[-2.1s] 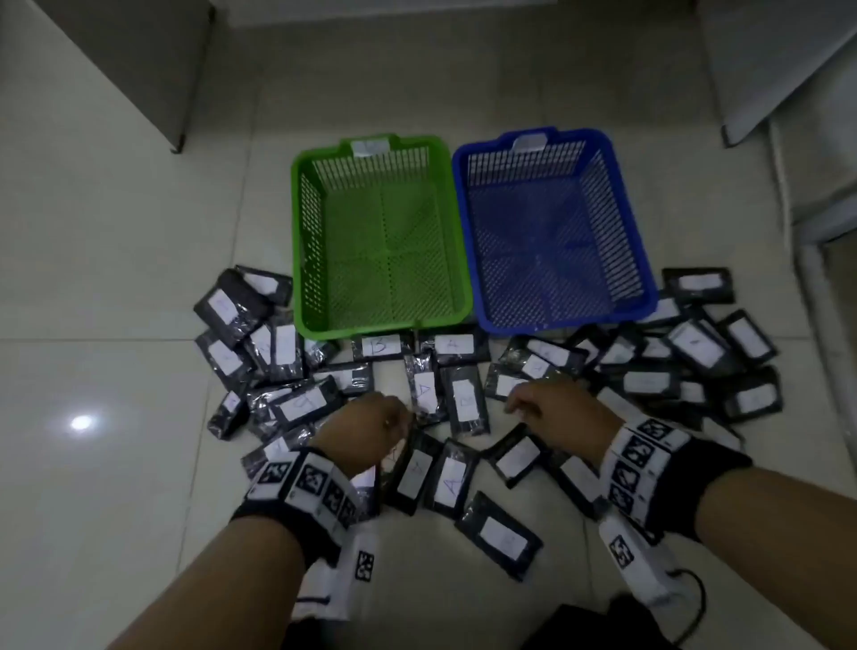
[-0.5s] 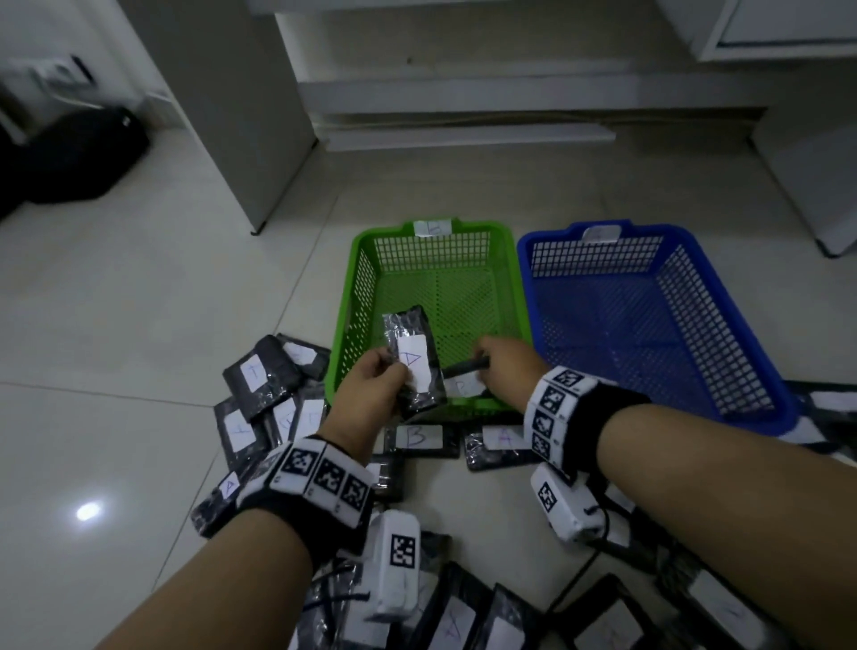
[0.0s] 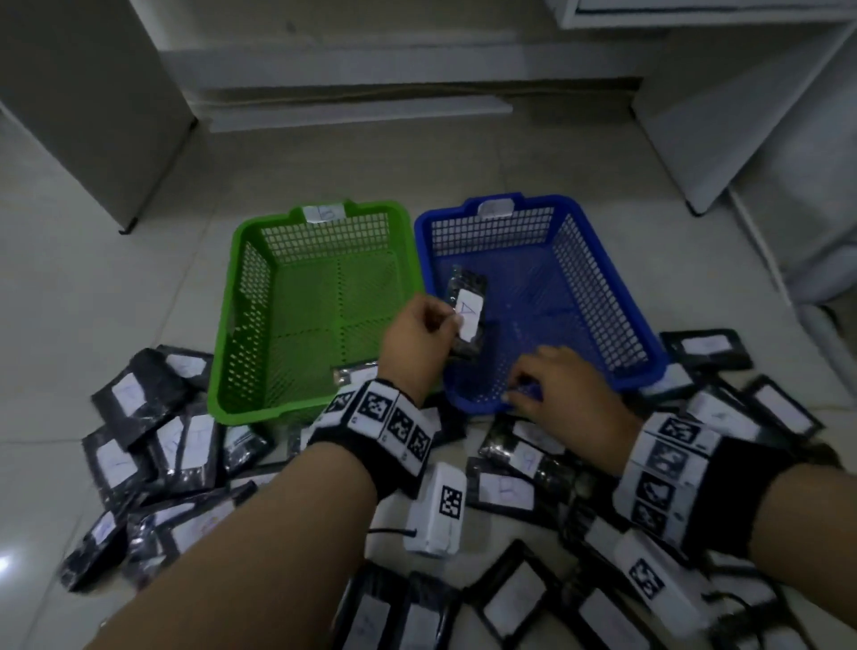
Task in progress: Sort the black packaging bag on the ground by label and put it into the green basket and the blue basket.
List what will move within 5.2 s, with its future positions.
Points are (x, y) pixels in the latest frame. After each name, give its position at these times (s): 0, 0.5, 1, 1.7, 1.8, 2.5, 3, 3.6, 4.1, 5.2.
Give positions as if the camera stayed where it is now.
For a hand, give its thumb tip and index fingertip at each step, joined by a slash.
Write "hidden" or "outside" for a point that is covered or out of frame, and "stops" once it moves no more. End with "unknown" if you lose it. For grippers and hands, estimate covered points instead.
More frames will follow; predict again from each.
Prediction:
black bag labeled A: (466, 312) (525, 387) (525, 387) (525, 387) (525, 387) (525, 387) (525, 387) (525, 387) (525, 387) hidden
black bag labeled B: (508, 492) (508, 492) (505, 495) (323, 369) (286, 354) (297, 369) (304, 378) stops
black bag labeled B: (528, 458) (528, 458) (521, 461) (384, 337) (368, 348) (382, 373) (382, 373) (382, 373) (382, 373) hidden
black bag labeled A: (414, 427) (414, 427) (414, 427) (414, 427) (414, 427) (414, 427) (433, 427) (473, 463) (521, 365) hidden
black bag labeled B: (538, 437) (538, 437) (538, 437) (538, 437) (538, 437) (538, 437) (529, 454) (572, 425) (597, 381) (354, 358)
left hand: (461, 318)/(453, 318) (480, 375)/(491, 368) (499, 520)/(480, 467) (281, 370)/(288, 353) (237, 362)/(246, 340) (336, 392)/(339, 383) (421, 478)/(409, 422) (464, 508)/(462, 445) (508, 407)/(507, 361) (326, 424)/(324, 403)
right hand: (510, 405)/(514, 395) (574, 428)/(552, 412) (531, 483)/(529, 443) (409, 341)/(397, 319) (389, 348)/(379, 332) (466, 382)/(451, 383) (541, 491)/(540, 451) (590, 429)/(578, 411) (605, 389)/(607, 370) (378, 359)/(355, 339)

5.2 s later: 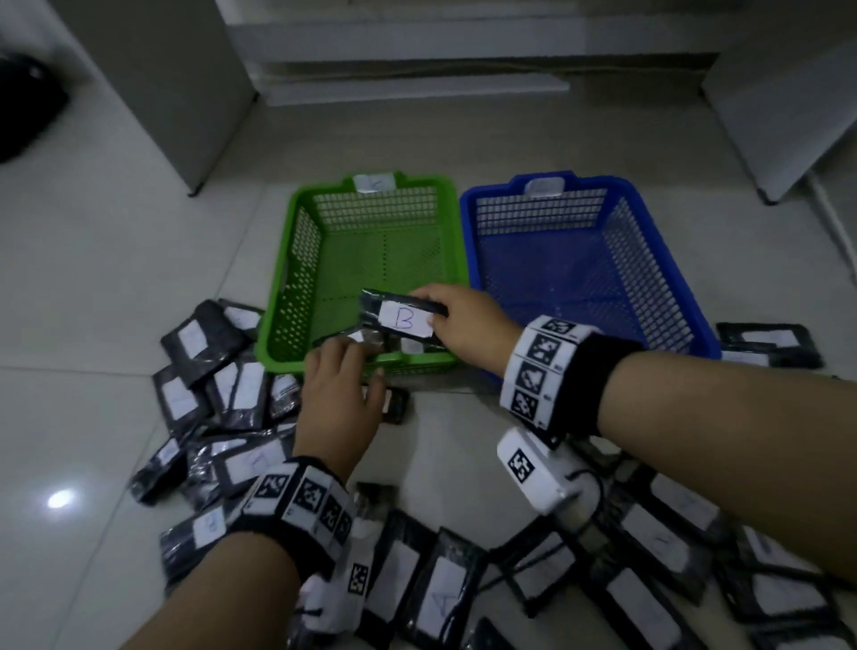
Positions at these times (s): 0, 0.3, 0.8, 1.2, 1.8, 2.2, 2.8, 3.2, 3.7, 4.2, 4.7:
black bag labeled B: (404, 318) (394, 344) (398, 345) (398, 345) hidden hidden hidden hidden hidden hidden hidden
black bag labeled B: hidden hidden (328, 433) (338, 427) (326, 342) (330, 303) (316, 322) stops
black bag labeled B: (391, 402) (391, 402) (361, 396) (368, 411) (390, 330) (380, 343) (390, 341) (390, 341) hidden hidden hidden
black bag labeled B: (254, 462) hidden hidden hidden hidden hidden (279, 464) (275, 463) (346, 310) (413, 329) (406, 331)
black bag labeled A: (298, 496) (298, 496) (298, 496) (298, 496) (298, 496) (298, 496) (298, 496) (293, 494) (402, 332) (548, 317) (556, 346)
left hand: (374, 377)/(372, 358) (320, 401)/(321, 389) (335, 452)/(312, 403) (330, 428)/(323, 416) (305, 348)/(291, 314) (328, 319)/(333, 305) (256, 481)/(268, 427) (252, 475)/(263, 446) (316, 322)/(323, 297) (393, 319)/(406, 308) (504, 393)/(537, 366)
right hand: (427, 320)/(406, 300) (424, 338)/(401, 325) (393, 424)/(377, 405) (395, 419)/(380, 402) (415, 323)/(396, 314) (407, 341)/(389, 336) (296, 501)/(324, 450) (304, 486)/(322, 454) (433, 323)/(433, 309) (570, 325)/(582, 306) (594, 364)/(594, 354)

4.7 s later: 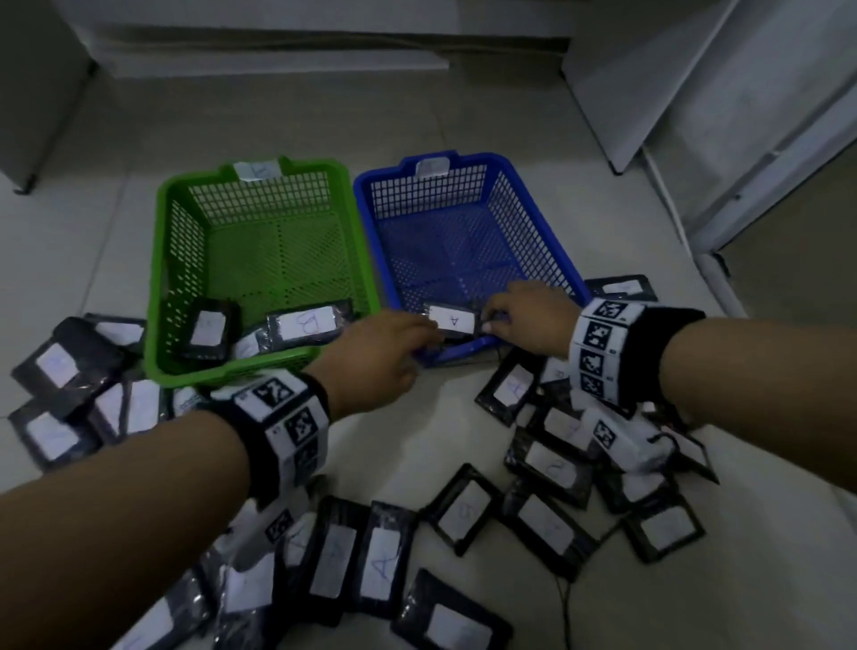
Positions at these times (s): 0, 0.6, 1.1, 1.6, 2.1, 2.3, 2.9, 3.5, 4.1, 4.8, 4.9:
black bag labeled A: (513, 385) (513, 385) (515, 385) (502, 389) (499, 385) (477, 303) (465, 295) stops
black bag labeled A: (562, 426) (562, 426) (562, 426) (557, 424) (533, 273) (517, 279) (506, 307) stops
black bag labeled B: (555, 369) (555, 369) (555, 369) (555, 369) (555, 369) (555, 369) (555, 369) (553, 371) (525, 383) (210, 302) (203, 309)
black bag labeled B: hidden hidden hidden (647, 403) (647, 403) (647, 403) (647, 403) (581, 409) (567, 415) (320, 284) (306, 283)
left hand: (409, 369)/(437, 340) (457, 350)/(464, 341) (498, 399)/(499, 374) (503, 421)/(476, 390) (475, 376)/(487, 357) (456, 301)/(457, 283) (475, 355)/(467, 341) (552, 386)/(536, 367) (530, 396)/(528, 380) (198, 316)/(190, 302) (195, 325)/(191, 309)
right hand: (485, 330)/(486, 321) (492, 333)/(482, 320) (566, 394)/(559, 381) (557, 425)/(560, 412) (557, 283)/(548, 255) (538, 288)/(538, 273) (573, 345)/(553, 325) (587, 423)/(582, 387) (571, 416)/(571, 395) (349, 283)/(332, 276) (329, 280)/(315, 274)

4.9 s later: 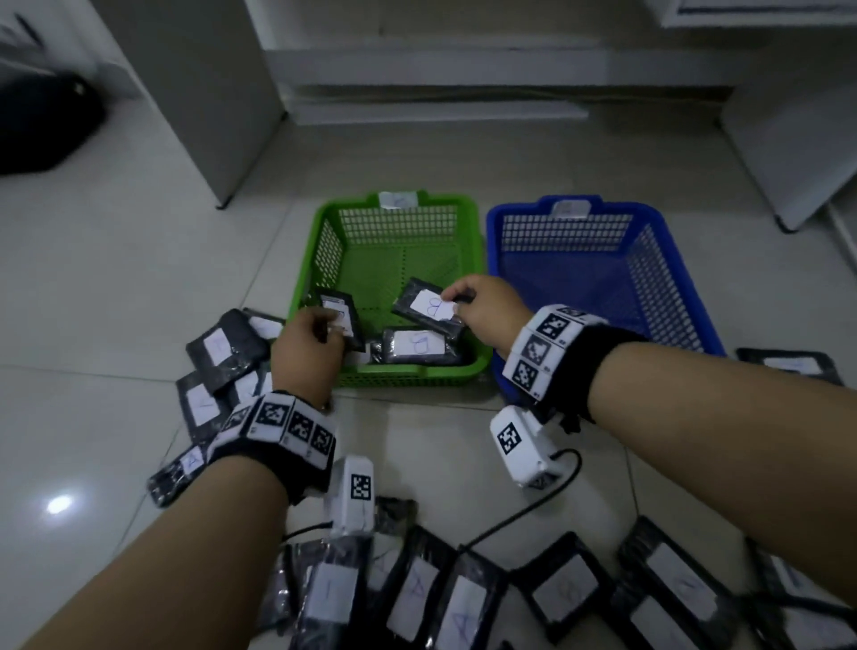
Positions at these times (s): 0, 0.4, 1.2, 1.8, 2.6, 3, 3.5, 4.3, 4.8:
black bag labeled B: (339, 318) (358, 319) stops
black bag labeled B: (431, 307) (444, 317) stops
black bag with white label: (331, 592) (331, 592) (327, 605) (444, 403) (559, 353) (564, 354) (564, 354) hidden hidden
black bag labeled A: (414, 594) (414, 594) (412, 581) (534, 331) (615, 350) stops
black bag labeled B: (763, 450) (763, 450) (763, 450) (763, 450) (763, 450) (765, 456) (737, 474) (563, 325) (423, 310)
black bag labeled A: hidden hidden hidden hidden hidden (817, 448) (807, 467) (667, 335) (544, 341)
left hand: (334, 330)/(333, 316) (352, 368)/(363, 354) (359, 549)/(344, 530) (413, 368)/(415, 356) (646, 402)/(666, 390) (733, 473)/(742, 426) (735, 508)/(728, 460) (569, 329)/(561, 303) (430, 328)/(419, 307)
right hand: (456, 307)/(443, 299) (469, 333)/(447, 318) (424, 572)/(407, 537) (570, 326)/(563, 312) (824, 411)/(798, 395) (831, 479)/(836, 436) (818, 476)/(825, 445) (692, 347)/(679, 312) (553, 351)/(555, 326)

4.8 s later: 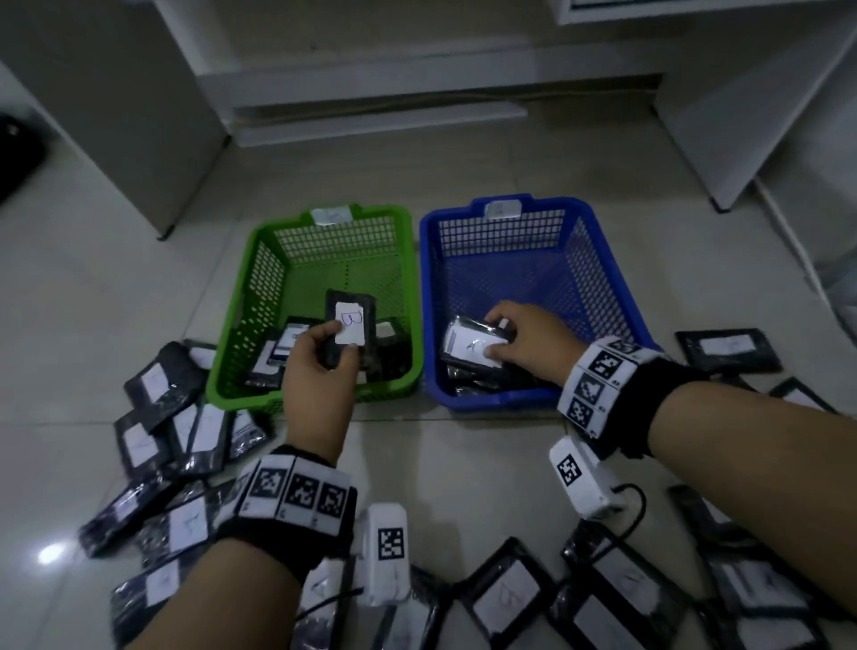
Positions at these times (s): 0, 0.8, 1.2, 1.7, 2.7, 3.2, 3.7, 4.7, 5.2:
black bag labeled B: (697, 381) (697, 381) (697, 381) (634, 355) (504, 300) (356, 330) (344, 327) stops
black bag labeled A: hidden hidden (748, 401) (746, 419) (571, 332) (510, 321) (504, 305) stops
black bag labeled A: (727, 348) (727, 348) (727, 348) (727, 348) (727, 348) (727, 348) (727, 348) (739, 365) (697, 304)
black bag labeled B: (825, 416) (825, 416) (825, 416) (825, 416) (825, 416) (825, 416) (825, 416) (808, 420) (770, 370)
left hand: (350, 344)/(339, 324) (458, 364)/(467, 350) (624, 420)/(639, 410) (711, 391)/(725, 355) (508, 300)/(507, 298) (349, 347)/(330, 327) (482, 331)/(482, 306) (716, 389)/(698, 353) (685, 332)/(663, 301)
right hand: (484, 354)/(487, 328) (540, 372)/(526, 347) (752, 414)/(752, 388) (763, 448)/(787, 411) (597, 334)/(605, 313) (516, 355)/(514, 315) (630, 359)/(609, 335) (825, 448)/(831, 426) (781, 388)/(775, 366)

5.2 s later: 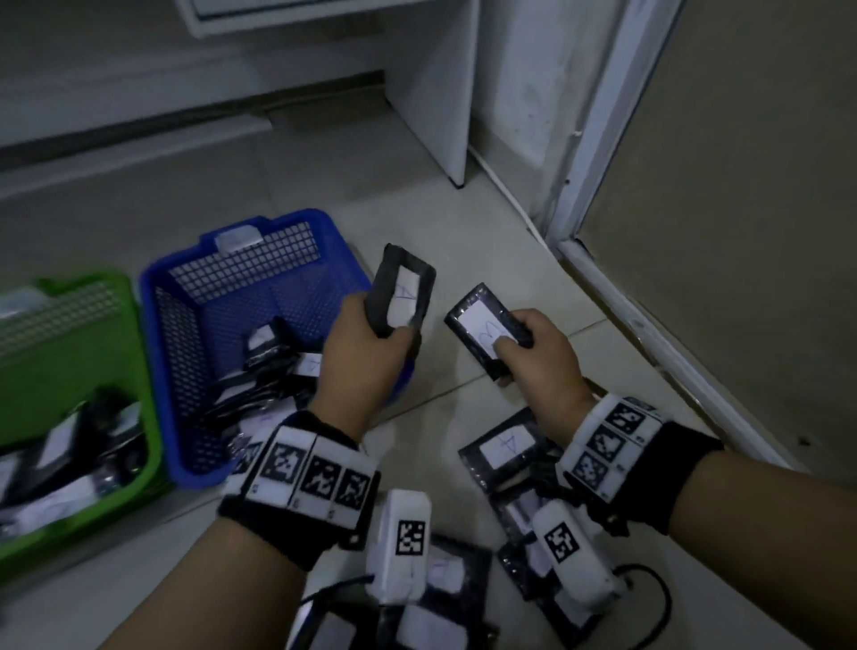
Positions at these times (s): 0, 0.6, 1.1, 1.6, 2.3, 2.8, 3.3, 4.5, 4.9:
black bag labeled B: (486, 328) (280, 367) (72, 471) (95, 464) stops
black bag labeled A: (505, 448) hidden hidden hidden (514, 441) (443, 404) (244, 347) (261, 359) (261, 359)
black bag labeled A: hidden hidden hidden hidden (585, 413) (524, 382) (345, 333) (353, 343) (353, 343)
black bag labeled A: (520, 509) (520, 509) (520, 509) (520, 509) (520, 509) (520, 509) hidden (526, 506) (468, 453)
black bag labeled B: (574, 480) (574, 480) (574, 480) (574, 480) (574, 480) (574, 480) hidden (567, 478) (518, 430)
left hand: (398, 325)/(375, 301) (156, 436)/(154, 411) outside (270, 480)/(279, 469) (516, 474)/(491, 415) (433, 408)/(425, 389) (250, 362)/(218, 343) (541, 544)/(508, 474) (460, 457)/(454, 439)
right hand: (493, 343)/(486, 325) (281, 381)/(275, 356) (97, 462)/(67, 433) (387, 428)/(362, 428) (581, 443)/(607, 386) (542, 378)/(542, 372) (366, 353)/(376, 328) (569, 494)/(568, 448) (529, 433)/(522, 420)

